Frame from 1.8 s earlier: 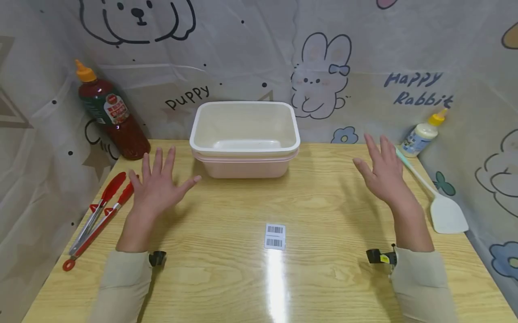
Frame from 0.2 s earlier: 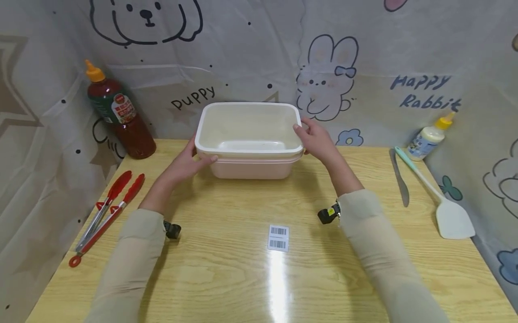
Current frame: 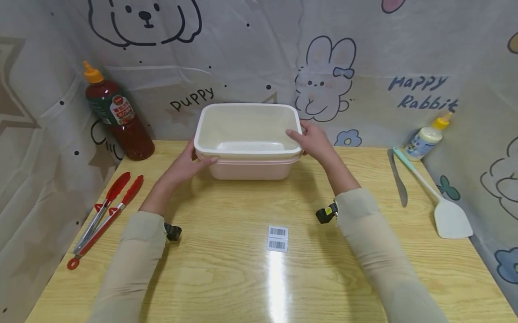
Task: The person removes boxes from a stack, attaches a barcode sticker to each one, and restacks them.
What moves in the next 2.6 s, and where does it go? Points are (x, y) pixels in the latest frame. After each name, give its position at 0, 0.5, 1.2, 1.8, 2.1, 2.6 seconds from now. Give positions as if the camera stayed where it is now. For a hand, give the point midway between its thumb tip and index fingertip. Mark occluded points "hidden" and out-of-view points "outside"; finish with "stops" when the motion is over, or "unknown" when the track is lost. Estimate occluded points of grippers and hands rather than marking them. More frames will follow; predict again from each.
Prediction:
white plastic box: (248, 131) (247, 131) (245, 130) (242, 123) (245, 116) (260, 98)
right hand: (289, 127) (288, 122) (293, 121) (293, 109) (298, 99) (318, 79)

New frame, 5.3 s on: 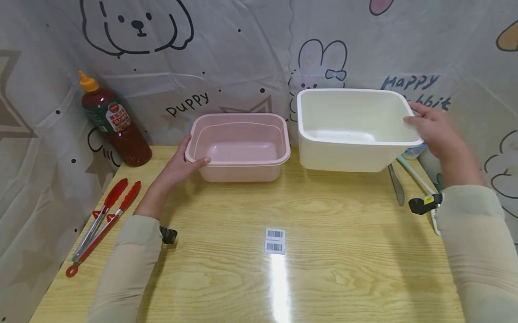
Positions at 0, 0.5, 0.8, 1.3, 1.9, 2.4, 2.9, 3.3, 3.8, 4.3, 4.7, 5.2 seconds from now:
white plastic box: (355, 129) (351, 142) (346, 145) stops
white barcode sticker: (274, 247) (274, 247) (274, 247) (274, 247) (274, 247) (274, 247) (274, 247) (274, 247) (274, 238) (275, 202) (272, 202) (272, 197)
sticker backing sheet with barcode: (275, 240) (275, 240) (275, 240) (275, 240) (275, 240) (275, 240) (275, 240) (275, 240) (274, 236) (275, 201) (269, 204) (270, 207)
right hand: (402, 110) (391, 125) (387, 128) (387, 129) (392, 127) (371, 130) (296, 202) (273, 237) (273, 234) (274, 210) (271, 211) (271, 201)

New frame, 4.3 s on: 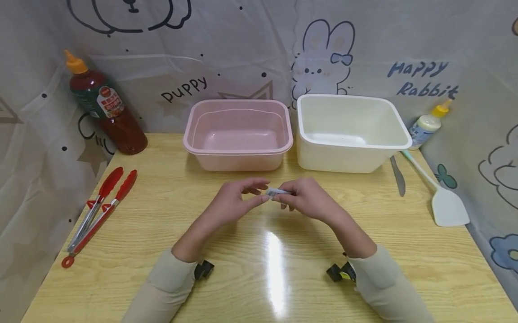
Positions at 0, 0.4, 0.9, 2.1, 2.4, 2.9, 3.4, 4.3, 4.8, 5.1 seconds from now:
white barcode sticker: (276, 193) (273, 194) (274, 188) (274, 187) (275, 187) (273, 186) (276, 184) (281, 183) stops
sticker backing sheet with barcode: (276, 192) (270, 195) (271, 199) (275, 194) (274, 193) (268, 189) (266, 190) (265, 197) (261, 223) (259, 231)
left hand: (268, 189) (267, 193) (264, 194) (266, 195) (264, 194) (259, 190) (257, 188) (255, 188) (258, 208) (255, 215)
right hand: (276, 201) (273, 202) (273, 193) (279, 183) (279, 183) (279, 184) (280, 184) (287, 179) stops

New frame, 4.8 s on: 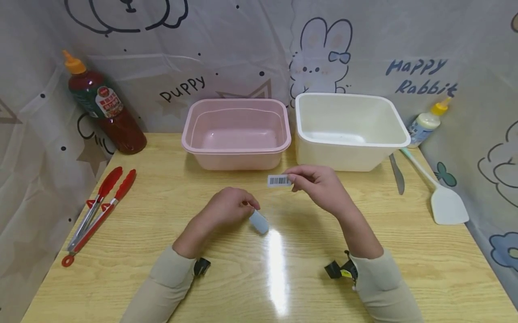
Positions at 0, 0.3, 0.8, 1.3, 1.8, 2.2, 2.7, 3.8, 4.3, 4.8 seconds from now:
white barcode sticker: (279, 180) (279, 180) (269, 179) (249, 179) (238, 169) (233, 168) (234, 165) stops
left hand: (256, 207) (253, 214) (258, 184) (244, 178) (234, 168) (226, 168) (229, 164) stops
right hand: (285, 176) (285, 176) (275, 178) (255, 176) (247, 168) (241, 168) (243, 166) (244, 164) (247, 163) (243, 162)

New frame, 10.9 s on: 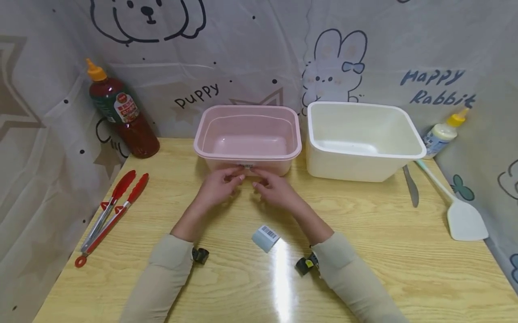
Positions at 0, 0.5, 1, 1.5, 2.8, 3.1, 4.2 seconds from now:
sticker backing sheet with barcode: (265, 238) (265, 238) (265, 238) (265, 238) (265, 238) (270, 237) (284, 190)
left hand: (244, 171) (246, 172) (245, 170) (232, 170) (269, 227) (270, 235) (285, 191)
right hand: (251, 175) (250, 174) (249, 173) (276, 173) (316, 193) (314, 193) (288, 189)

